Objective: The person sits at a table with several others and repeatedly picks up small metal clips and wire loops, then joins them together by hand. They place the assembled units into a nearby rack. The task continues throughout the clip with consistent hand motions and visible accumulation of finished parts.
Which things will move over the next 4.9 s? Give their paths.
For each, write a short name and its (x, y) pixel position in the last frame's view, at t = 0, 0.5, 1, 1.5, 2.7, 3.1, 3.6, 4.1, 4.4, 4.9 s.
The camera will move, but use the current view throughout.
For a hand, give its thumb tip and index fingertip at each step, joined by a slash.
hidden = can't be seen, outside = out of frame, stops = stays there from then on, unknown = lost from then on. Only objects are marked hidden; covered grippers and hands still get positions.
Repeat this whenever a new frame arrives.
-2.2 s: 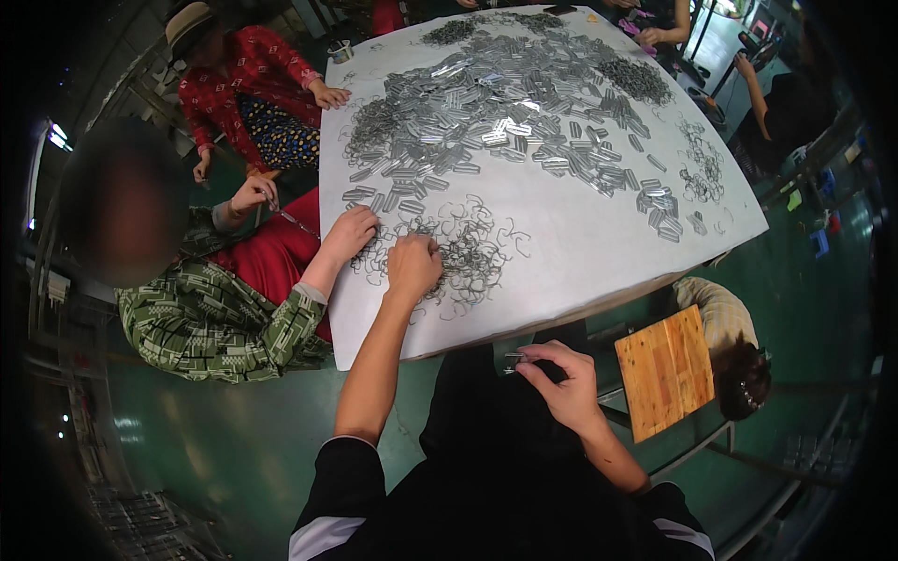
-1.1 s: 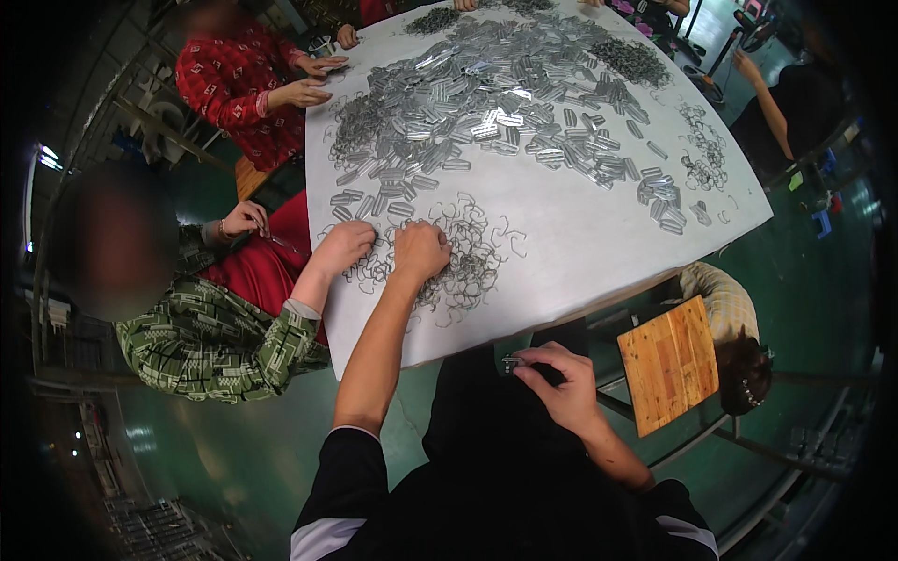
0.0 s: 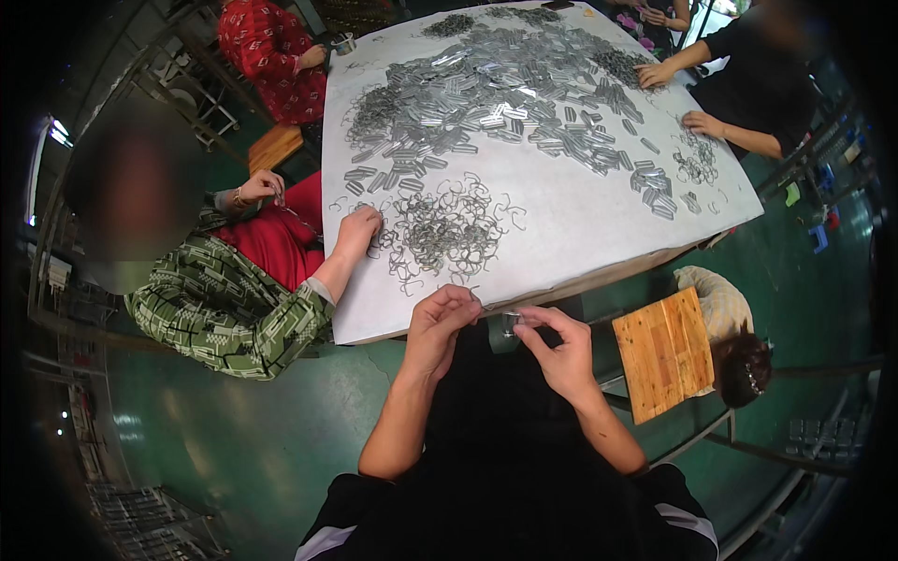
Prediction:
chain of linked metal plates: (512, 323) (510, 334) (492, 339) (503, 341) (510, 340) (502, 335) stops
left hand: (472, 305)/(471, 301) (441, 288)/(437, 290) (439, 280)/(435, 284) (453, 256)/(447, 240) (454, 237)/(451, 235) (434, 240)/(432, 238) (456, 240)/(454, 235) (451, 232)/(447, 230) (441, 225)/(442, 222) (438, 257)/(437, 255)
right hand: (518, 330)/(520, 310) (516, 341)/(516, 324) (504, 343)/(502, 326) (512, 346)/(511, 329) (519, 345)/(517, 329) (514, 342)/(513, 324) stops

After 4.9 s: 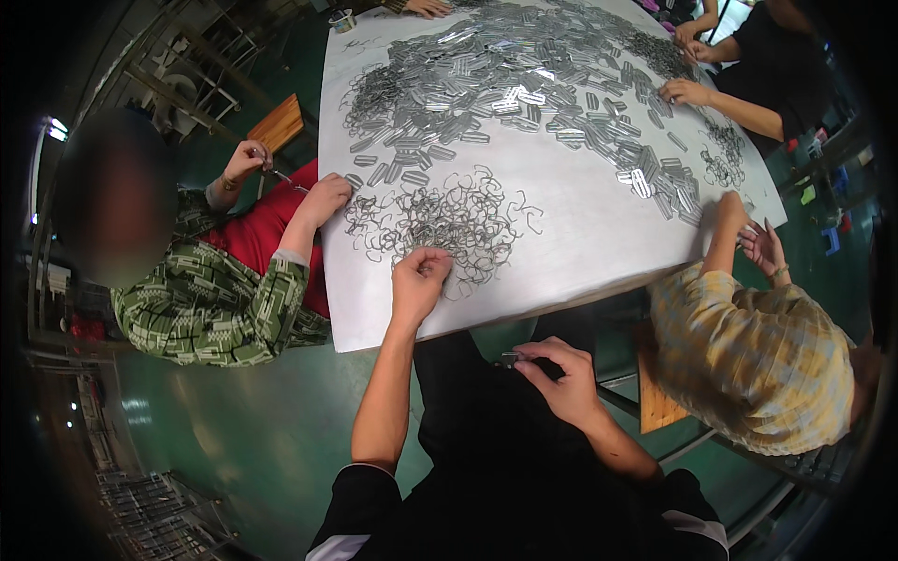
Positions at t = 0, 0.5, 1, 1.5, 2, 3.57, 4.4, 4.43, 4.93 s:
left hand: (445, 259)/(444, 256) (448, 266)/(452, 264) (454, 288)/(454, 288) (433, 277)/(432, 274) (456, 304)/(458, 287) (454, 270)/(450, 268) (451, 302)/(449, 296) (451, 301)/(449, 295) (480, 278)/(482, 258)

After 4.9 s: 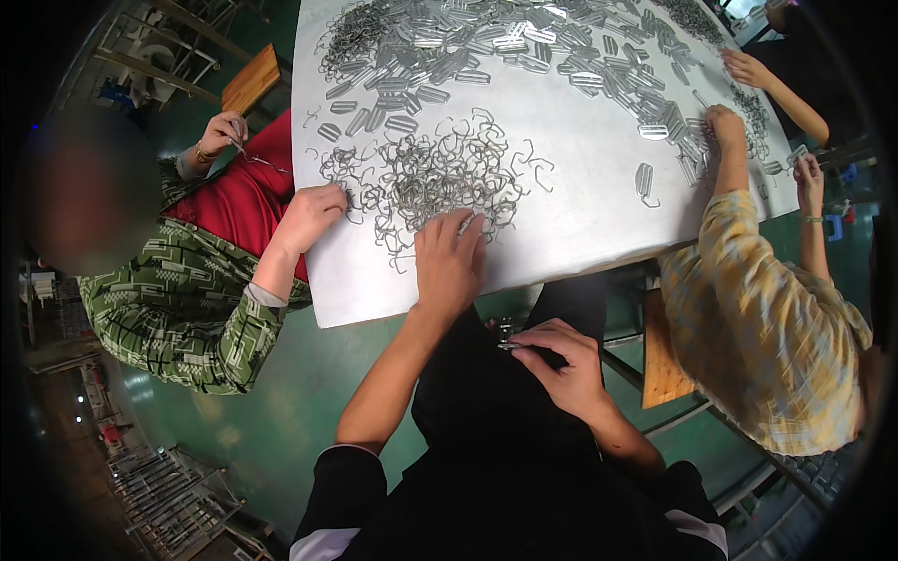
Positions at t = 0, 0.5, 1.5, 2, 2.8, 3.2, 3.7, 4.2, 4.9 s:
chain of linked metal plates: (505, 339) (511, 325) (522, 312) (510, 316) (488, 345) (496, 353) (507, 352) (522, 346) (514, 359)
slotted metal plate: hidden hidden hidden hidden hidden hidden (579, 140) (570, 209) (558, 354)
bent wire loop: hidden hidden (508, 278) (501, 310) hidden hidden hidden hidden hidden
left hand: (479, 242)/(481, 219) (485, 217)/(486, 209) (496, 296)/(492, 288) (500, 328)/(491, 322) (478, 364)/(469, 361) (483, 361)/(474, 359) (498, 366)/(492, 364) (517, 353)/(512, 349) (511, 364)/(495, 351)
right hand: (517, 351)/(516, 336) (519, 336)/(518, 320) (534, 323)/(535, 302) (506, 339)/(523, 302) (568, 132)/(580, 121) (572, 134)/(585, 119) (589, 154)/(592, 144) (578, 221)/(569, 222) (552, 368)/(556, 353)

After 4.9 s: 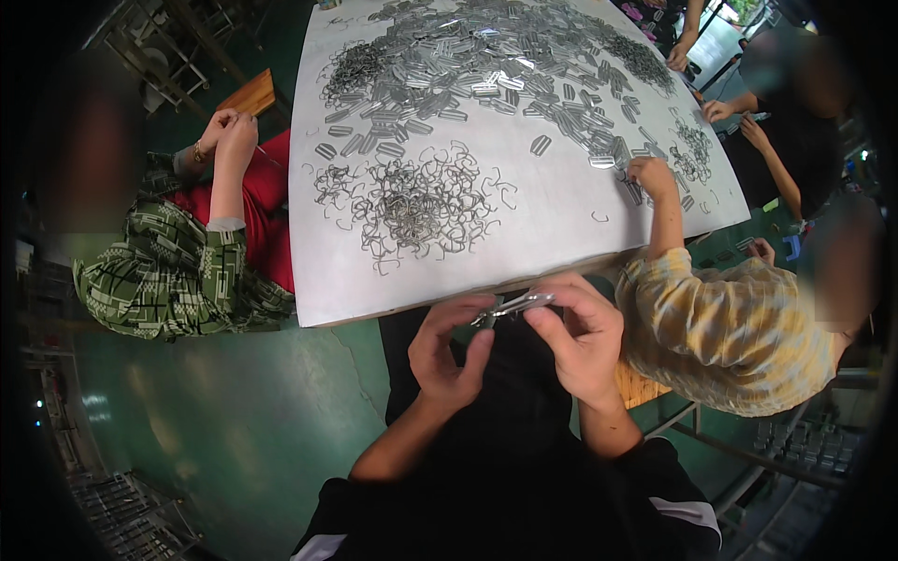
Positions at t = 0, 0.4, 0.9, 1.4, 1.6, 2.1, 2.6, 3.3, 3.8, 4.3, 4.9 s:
chain of linked metal plates: (491, 314) (523, 311) (509, 343) (505, 338) (502, 330) (496, 315) (497, 329) (492, 331) (479, 315) (488, 331) (507, 319)
slotted metal plate: (529, 300) (546, 302) (514, 355) (506, 352) (501, 338) (499, 311) hidden hidden hidden hidden hidden
slotted metal plate: (540, 144) (540, 144) (540, 144) (540, 144) (540, 144) (540, 144) (540, 144) (537, 145) (489, 296) (514, 332) (535, 322)
bent wire loop: hidden hidden hidden hidden (452, 244) (486, 326) hidden hidden hidden hidden hidden
left hand: (487, 330)/(473, 312) (438, 285)/(435, 268) (471, 226)/(468, 223) (484, 222)/(482, 216) (450, 243)/(445, 240) (478, 337)/(478, 324) (499, 345)/(494, 336) (492, 346)/(487, 340) (484, 333)/(478, 323) (461, 343)/(454, 332) (397, 241)/(400, 236)
right hand: (525, 313)/(527, 299) (544, 314)/(545, 302) (519, 357)/(521, 344) (513, 353)/(514, 340) (507, 342)/(511, 331) (505, 326)/(509, 315) (530, 266)/(529, 259) (541, 151)/(538, 154) (495, 315)/(491, 298) (505, 341)/(506, 323) (526, 336)/(525, 320)

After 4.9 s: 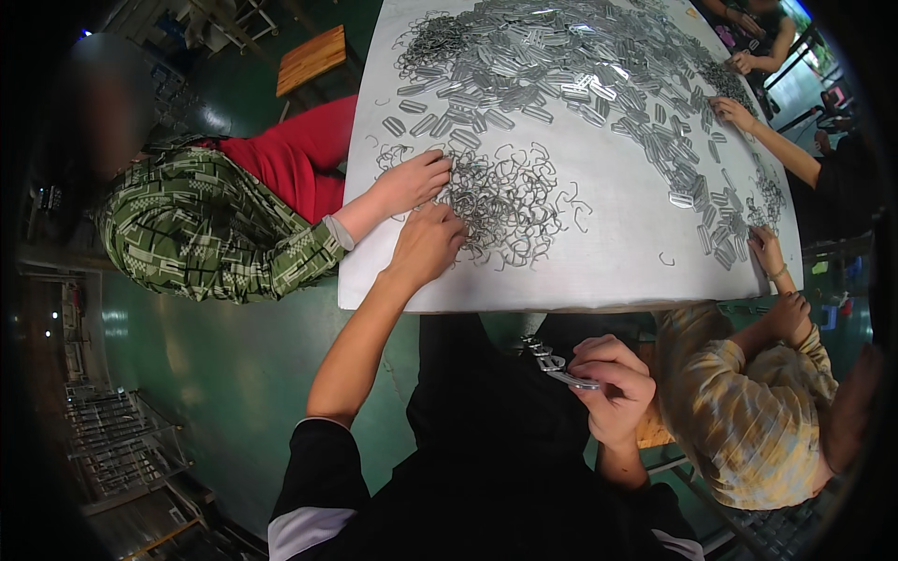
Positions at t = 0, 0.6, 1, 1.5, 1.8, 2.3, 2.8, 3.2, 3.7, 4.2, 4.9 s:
chain of linked metal plates: (553, 365) (554, 351) (555, 355) (543, 346) (541, 343) (534, 362) (520, 361) (522, 366) (544, 336) (554, 337) (537, 345)
slotted metal plate: (579, 381) (582, 369) (581, 368) (564, 360) (552, 345) hidden hidden hidden hidden hidden hidden
slotted metal plate: hidden hidden hidden hidden hidden hidden hidden (590, 140) (552, 299) (556, 329) (578, 358)
bent wire loop: hidden hidden hidden (450, 242) (520, 339) hidden hidden hidden hidden hidden hidden
left hand: (455, 236)/(460, 232) (444, 225)/(448, 221) (447, 227)/(447, 222) (445, 244)/(445, 239) (505, 351)/(507, 338) (525, 382)/(523, 376) (509, 382)/(508, 377) (514, 382)/(513, 377) (536, 351)/(538, 344) (547, 361)/(546, 347) (432, 247)/(422, 251)
right hand: (566, 385)/(569, 370) (571, 375)/(576, 361) (565, 375)/(573, 360) (555, 364)/(563, 351) (551, 354)/(556, 343) (537, 368)/(544, 349) (586, 130)/(595, 120) (599, 149)/(595, 151) (577, 297)/(571, 282) (562, 343)/(566, 325) (566, 367)/(570, 353)

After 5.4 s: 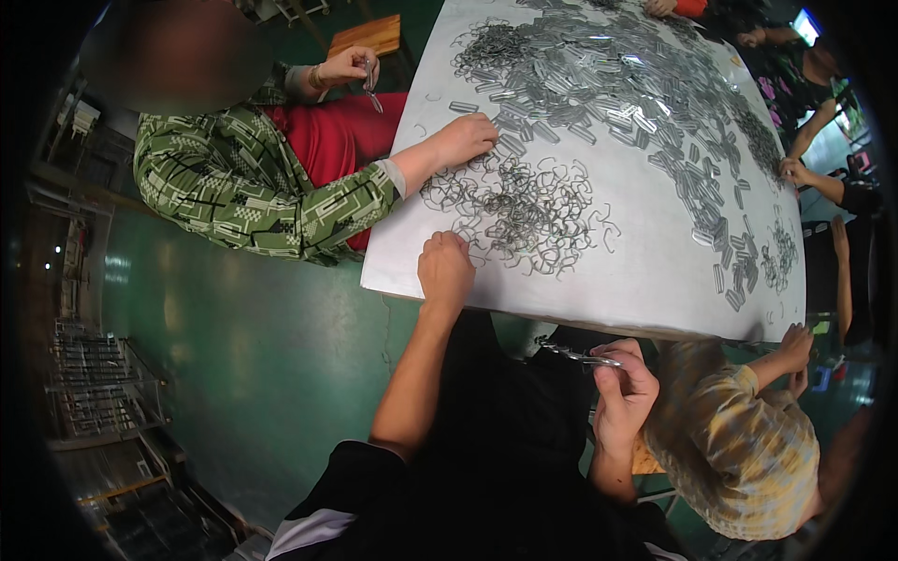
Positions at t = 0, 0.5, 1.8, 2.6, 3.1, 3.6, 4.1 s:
chain of linked metal plates: (572, 353) (570, 354) (567, 345) (564, 360) (554, 350) stops
slotted metal plate: (602, 362) (599, 367) (574, 342) hidden hidden hidden hidden
slotted metal plate: hidden hidden hidden hidden (650, 165) (620, 254) (584, 317)
bent wire loop: hidden (457, 225) (532, 302) hidden hidden hidden hidden
left hand: (464, 246)/(458, 244) (454, 234)/(447, 229) (507, 311)/(511, 303) (540, 385)/(535, 376) (531, 377)/(530, 366) (543, 359)/(542, 348) (549, 359)/(547, 349)
right hand: (591, 373)/(598, 358) (590, 376)/(597, 362) (571, 358)/(578, 348) (639, 211)/(643, 202) (654, 174)/(660, 168) (618, 266)/(609, 260) (584, 333)/(586, 309)

